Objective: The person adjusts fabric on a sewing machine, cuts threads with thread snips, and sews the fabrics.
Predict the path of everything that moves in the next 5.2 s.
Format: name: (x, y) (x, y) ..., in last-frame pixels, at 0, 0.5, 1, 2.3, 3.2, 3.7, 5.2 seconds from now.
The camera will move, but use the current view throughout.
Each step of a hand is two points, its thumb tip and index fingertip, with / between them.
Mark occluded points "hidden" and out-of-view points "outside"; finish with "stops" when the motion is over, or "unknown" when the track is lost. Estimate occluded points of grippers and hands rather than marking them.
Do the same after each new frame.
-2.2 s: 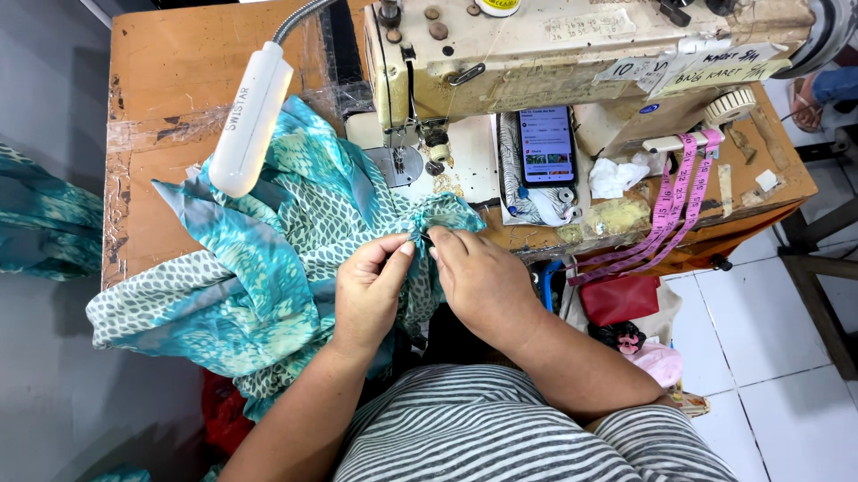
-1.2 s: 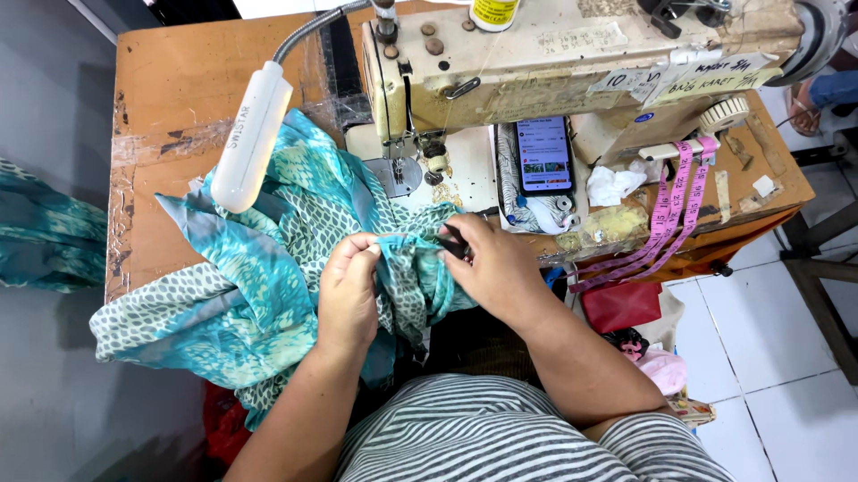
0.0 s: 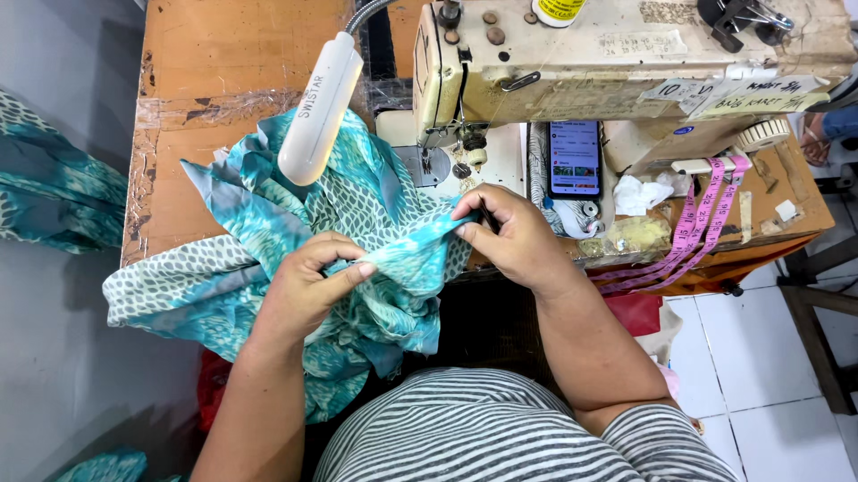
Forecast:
red-handled thread snips: (485, 220) (480, 233) (436, 280) (464, 245) (455, 296) (456, 295) (463, 295)
left hand: (373, 269)/(371, 259) (371, 250)/(366, 243) (392, 244)/(397, 208) (408, 243)/(419, 250) stops
right hand: (459, 225)/(455, 215) (447, 234)/(486, 179) (408, 283)/(418, 270) (442, 248)/(461, 211) (441, 270)/(424, 273) (443, 269)/(426, 269) (449, 269)/(432, 269)

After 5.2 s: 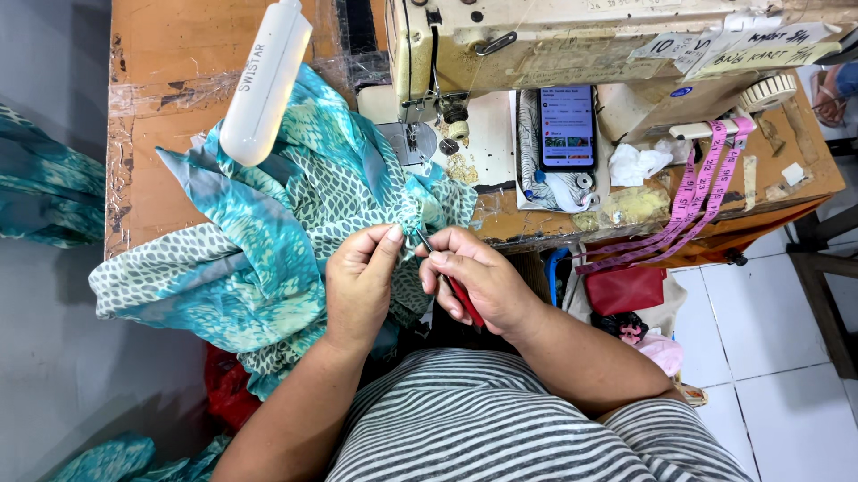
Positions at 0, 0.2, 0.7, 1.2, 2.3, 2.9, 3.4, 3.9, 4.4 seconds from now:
red-handled thread snips: (452, 280) (455, 250) (465, 238) (481, 225) (442, 244) (465, 224) (482, 210) (468, 277) (339, 351)
left hand: (393, 227)/(405, 229) (394, 229)/(406, 230) (429, 261)/(416, 242) (407, 249)/(414, 240) (427, 256)/(420, 242) (411, 246)/(419, 237) (391, 241)/(398, 235) (334, 247)/(345, 232) (349, 221)/(359, 225)
right hand: (435, 255)/(419, 255) (422, 257)/(432, 230) (445, 233)/(444, 235) (462, 216)/(463, 212) (451, 256)/(446, 232) (452, 261)/(449, 241) (475, 208)/(481, 194) (437, 279)/(435, 277) (337, 359)/(319, 348)

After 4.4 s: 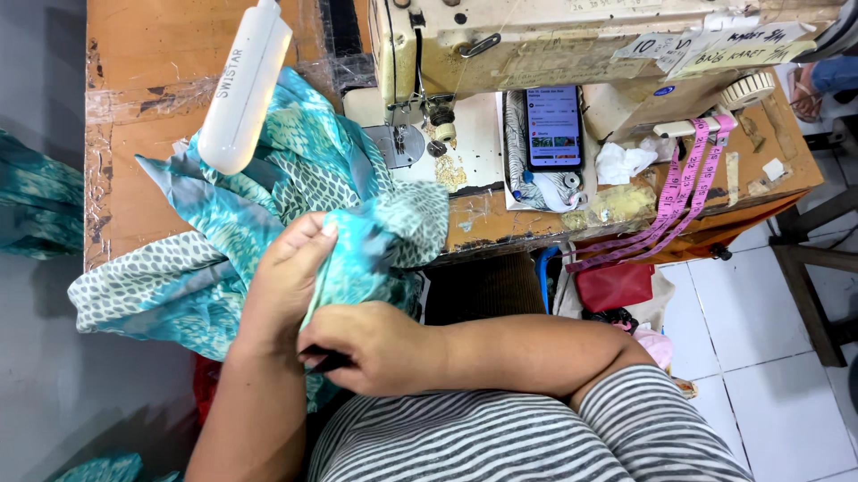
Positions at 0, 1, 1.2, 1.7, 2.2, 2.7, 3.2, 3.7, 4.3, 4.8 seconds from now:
red-handled thread snips: (328, 359) (420, 209) (402, 238) (410, 241) (412, 233) (410, 230) (407, 230) (406, 239) stops
left hand: (336, 227)/(346, 230) (327, 226)/(340, 219) (335, 230)/(348, 209) (339, 239)/(348, 214) (343, 241)/(350, 211) (346, 244)/(353, 210) (351, 246)/(356, 208) (352, 249)/(354, 206) (367, 255)/(370, 211) (364, 255)/(363, 210)
right hand: (326, 366)/(307, 356) (410, 222)/(432, 177) (394, 252)/(394, 216) (401, 249)/(400, 218) (404, 242)/(403, 214) (407, 241)/(405, 215) (407, 238)/(402, 219) (409, 248)/(403, 230) stops

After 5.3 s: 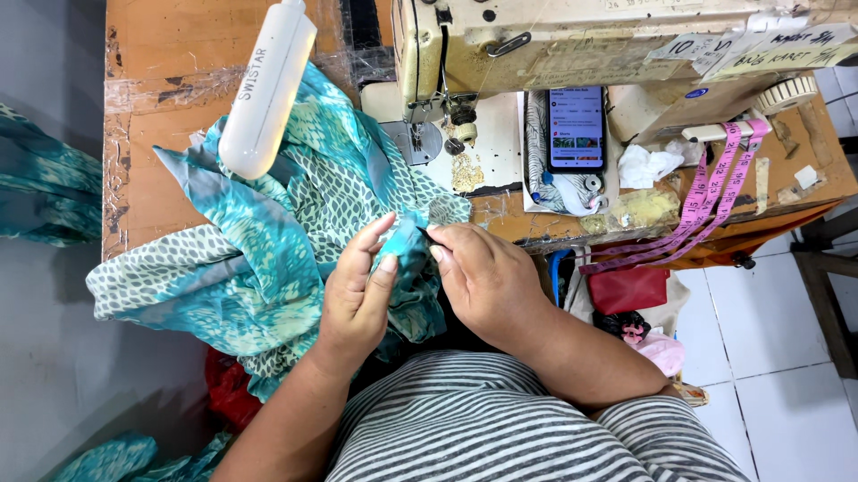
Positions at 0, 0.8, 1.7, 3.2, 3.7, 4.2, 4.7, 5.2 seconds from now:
red-handled thread snips: (430, 237) (418, 254) (441, 262) (463, 248) (454, 250) (466, 266) (435, 300) (443, 274)
left hand: (386, 257)/(388, 211) (380, 255)/(382, 209) (407, 268)/(412, 259) (413, 266)/(417, 263) (366, 253)/(379, 217) (380, 263)/(373, 295) (399, 263)/(377, 308) (370, 274)/(350, 302)
right hand: (436, 251)/(430, 232) (426, 264)/(416, 247) (428, 267)/(427, 242) (448, 222)/(458, 236) (419, 261)/(409, 253) (455, 249)/(438, 257) (408, 291)/(409, 281) (528, 157)/(522, 163)

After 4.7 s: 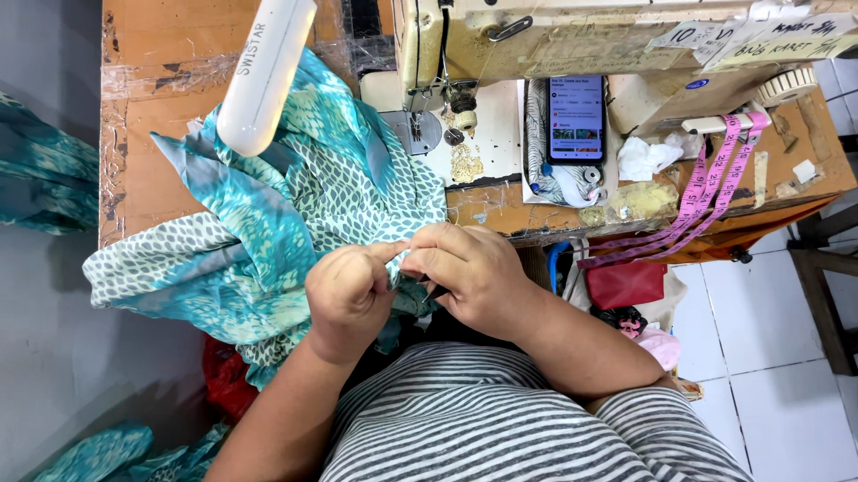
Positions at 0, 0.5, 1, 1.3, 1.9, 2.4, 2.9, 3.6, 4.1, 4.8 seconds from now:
red-handled thread snips: (436, 288) (444, 263) (452, 241) (484, 218) (461, 240) (466, 235) (457, 255) (457, 242) (457, 234) (442, 236)
left hand: (400, 251)/(378, 297) (371, 262)/(350, 290) (389, 249)/(394, 244) (327, 238)/(337, 233) (396, 243)/(367, 243) (406, 251)/(364, 248) (386, 240)/(367, 227) (376, 239)/(388, 207) (399, 246)/(362, 206) (412, 228)/(411, 238)
right hand: (409, 279)/(410, 269) (530, 148)/(523, 153) (423, 251)/(405, 234) (451, 215)/(448, 222) (427, 230)/(418, 234) (436, 229)/(435, 244) (432, 234)/(424, 233) (473, 201)/(466, 206) (425, 233)/(434, 234) (432, 221)/(447, 179)

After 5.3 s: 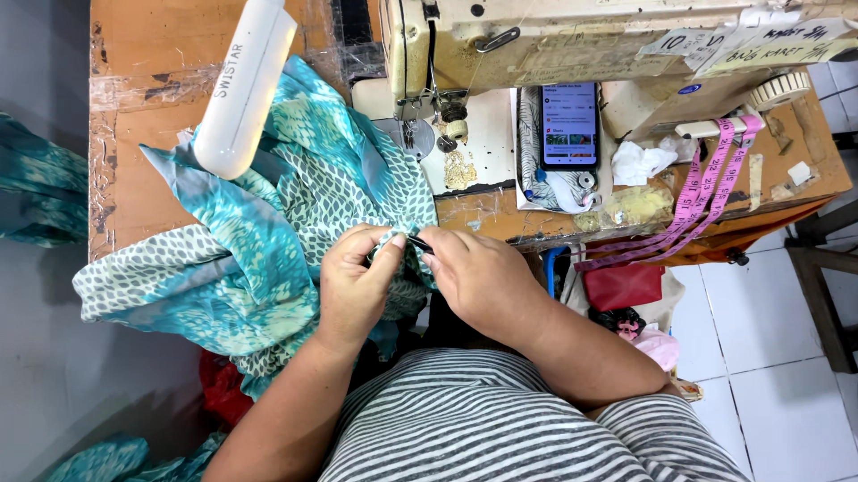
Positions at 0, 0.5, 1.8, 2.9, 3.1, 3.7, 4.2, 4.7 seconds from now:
teal and white patterned fabric: (277, 232) (278, 233) (281, 236) (282, 233) (281, 234) (279, 234) (285, 233) (235, 212)
red-handled thread snips: (424, 245) (419, 246) (440, 228) (439, 293) (441, 292) (429, 242) (447, 164) (479, 164)
left hand: (400, 239)/(404, 243) (400, 240)/(405, 244) (392, 236)/(400, 232) (402, 247)/(410, 240) (401, 246)/(410, 242) (395, 234)/(406, 229) (253, 158)/(243, 160) (140, 121)/(133, 104)
right hand: (428, 259)/(420, 233) (436, 258)/(425, 236) (429, 237)/(433, 199) (413, 251)/(402, 262) (415, 249)/(405, 263) (402, 255)/(412, 247) (450, 177)/(446, 127) (351, 201)/(331, 178)

